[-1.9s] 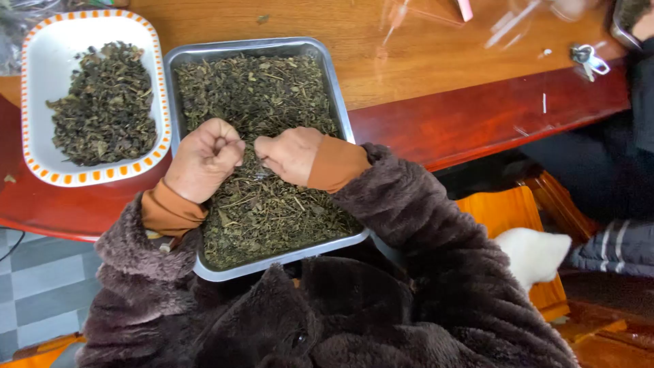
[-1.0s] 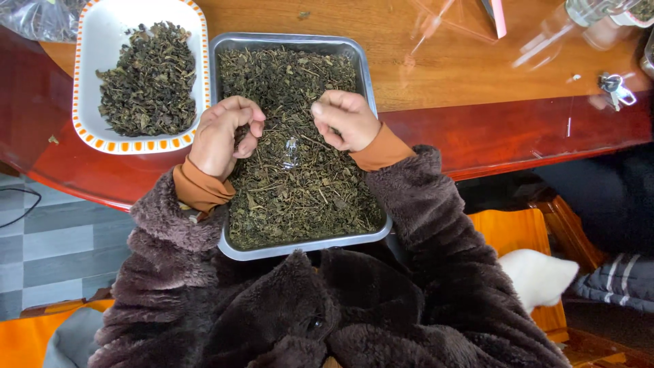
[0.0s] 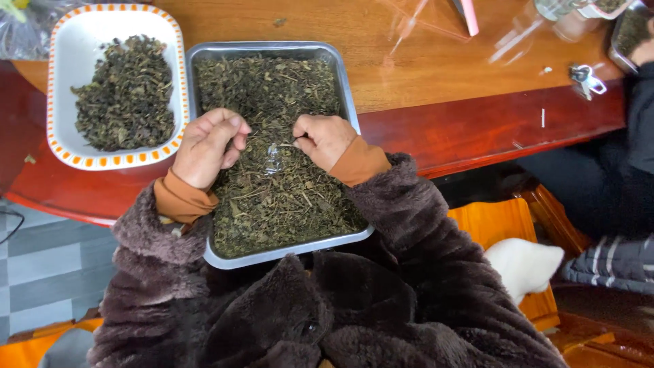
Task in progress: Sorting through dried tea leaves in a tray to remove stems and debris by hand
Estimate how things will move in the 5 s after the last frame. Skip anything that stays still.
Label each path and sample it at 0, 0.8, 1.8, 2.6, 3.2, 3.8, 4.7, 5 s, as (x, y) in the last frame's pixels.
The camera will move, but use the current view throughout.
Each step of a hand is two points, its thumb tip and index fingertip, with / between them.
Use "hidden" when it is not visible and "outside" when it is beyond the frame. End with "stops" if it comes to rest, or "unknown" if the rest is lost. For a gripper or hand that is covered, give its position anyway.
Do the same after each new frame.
small handful of dried tea leaves: hidden (243, 134) (228, 145) hidden hidden hidden hidden hidden
left hand: (237, 119)/(247, 129) (234, 104)/(250, 101) (204, 106)/(223, 106) (192, 83)/(188, 62) (271, 147)/(278, 142) (273, 161)/(274, 155) (264, 131)/(263, 132) (251, 125)/(255, 117)
right hand: (298, 141)/(299, 135) (268, 97)/(259, 93) (296, 145)/(266, 102) (302, 141)/(282, 143) (297, 126)/(295, 132) (292, 153)/(295, 149) (304, 110)/(303, 116) (309, 105)/(309, 114)

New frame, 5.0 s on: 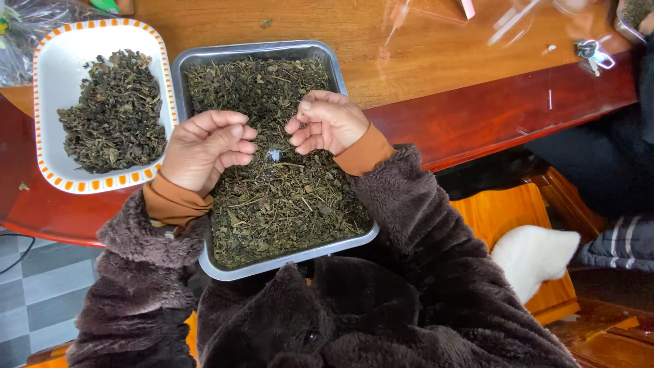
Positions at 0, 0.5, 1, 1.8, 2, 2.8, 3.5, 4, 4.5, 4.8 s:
left hand: (241, 131)/(245, 122) (250, 144)/(259, 133) (253, 142)/(259, 133) (253, 139)/(259, 131) (266, 145)/(270, 138) (273, 168)/(274, 163) (247, 126)/(248, 134) (240, 135)/(244, 126) (260, 142)/(266, 139) (279, 161)/(288, 155)
right hand: (300, 105)/(301, 115) (294, 116)/(296, 115) (291, 166)/(296, 160) (294, 140)/(294, 143) (293, 141)/(295, 141) (297, 140)/(302, 143) (313, 114)/(316, 110) (294, 145)/(292, 144) (305, 124)/(304, 126) (295, 150)/(295, 146)

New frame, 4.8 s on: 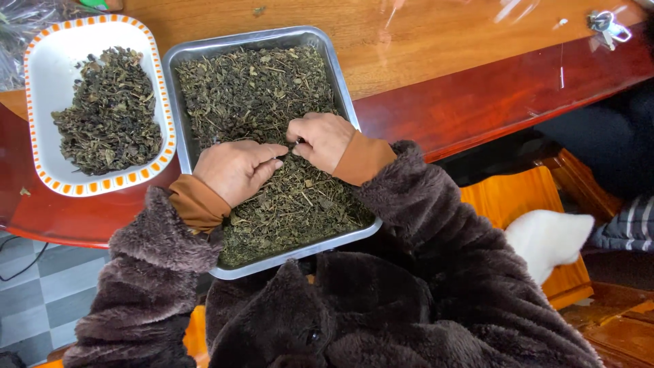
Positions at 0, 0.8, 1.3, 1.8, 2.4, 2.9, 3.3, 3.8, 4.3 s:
left hand: (278, 158)/(287, 151) (275, 159)/(285, 159) (271, 157)/(267, 162) (270, 157)/(272, 149) (269, 161)/(267, 155) (241, 126)/(246, 128) (230, 127)/(225, 123) (228, 130)/(241, 124) (235, 130)/(248, 127)
right hand: (294, 145)/(294, 140) (310, 115)/(304, 109) (313, 91)/(315, 113) (300, 114)/(304, 126) (317, 131)/(315, 133) (300, 150)/(294, 149) (287, 150)/(288, 148) (292, 119)/(291, 125) (294, 118)/(282, 125)

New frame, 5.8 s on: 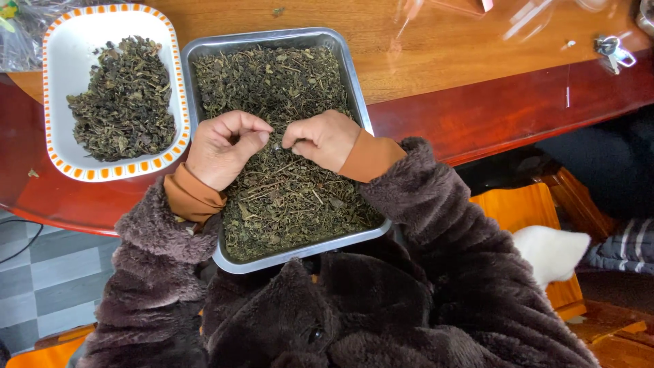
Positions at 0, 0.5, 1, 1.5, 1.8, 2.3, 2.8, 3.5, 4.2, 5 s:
left hand: (269, 134)/(270, 126) (268, 137)/(271, 131) (277, 145)/(281, 140) (283, 144)/(281, 142) (277, 145)/(278, 141) (277, 149)/(275, 145) (277, 141)/(280, 137) (290, 148)/(284, 144) (263, 116)/(272, 117) (266, 126)/(271, 135)
right hand: (294, 142)/(288, 148) (293, 151)/(287, 146) (300, 118)/(298, 117) (310, 121)/(299, 119) (306, 119)/(295, 122) (288, 144)/(292, 148) (301, 114)/(296, 113) (310, 91)/(301, 119) (308, 100)/(304, 116) (303, 139)/(306, 138)

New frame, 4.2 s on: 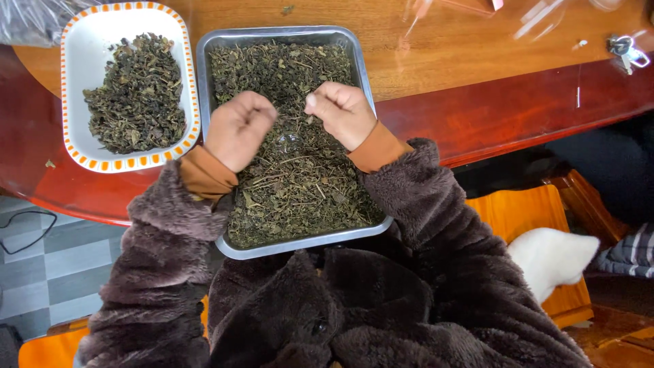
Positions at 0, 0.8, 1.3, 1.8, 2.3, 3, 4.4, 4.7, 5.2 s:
left hand: (269, 113)/(277, 114) (271, 122)/(276, 131) (273, 123)/(277, 129) (263, 118)/(269, 125) (272, 126)/(276, 137) (287, 146)/(288, 139) (278, 141)/(283, 135) (281, 142)/(283, 134) (280, 144)/(277, 145)
right hand: (313, 97)/(309, 113) (308, 136)/(311, 135) (306, 105)/(307, 117) (314, 100)/(313, 104) (302, 141)/(304, 127) (297, 121)/(305, 128) (300, 136)/(308, 146) (310, 110)/(308, 112) (316, 109)/(306, 113)

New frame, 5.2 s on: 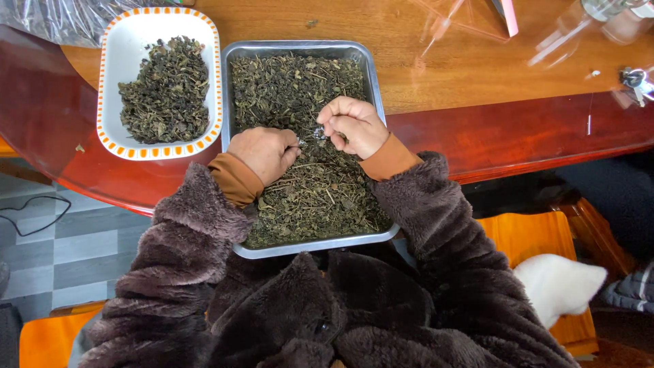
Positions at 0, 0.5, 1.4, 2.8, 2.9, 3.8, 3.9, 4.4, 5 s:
left hand: (295, 150)/(291, 150) (297, 130)/(299, 139) (279, 122)/(274, 125) (274, 111)/(293, 119) (284, 120)/(295, 126) (300, 149)/(311, 152) (294, 147)/(304, 150) (285, 143)/(295, 141) (298, 149)/(298, 154)
right hand: (332, 119)/(322, 122) (321, 122)/(313, 124) (314, 146)/(314, 151) (309, 133)/(308, 140) (317, 123)/(313, 127) (328, 117)/(321, 120) (328, 114)/(320, 122) (328, 109)/(320, 123) (328, 109)/(319, 124)

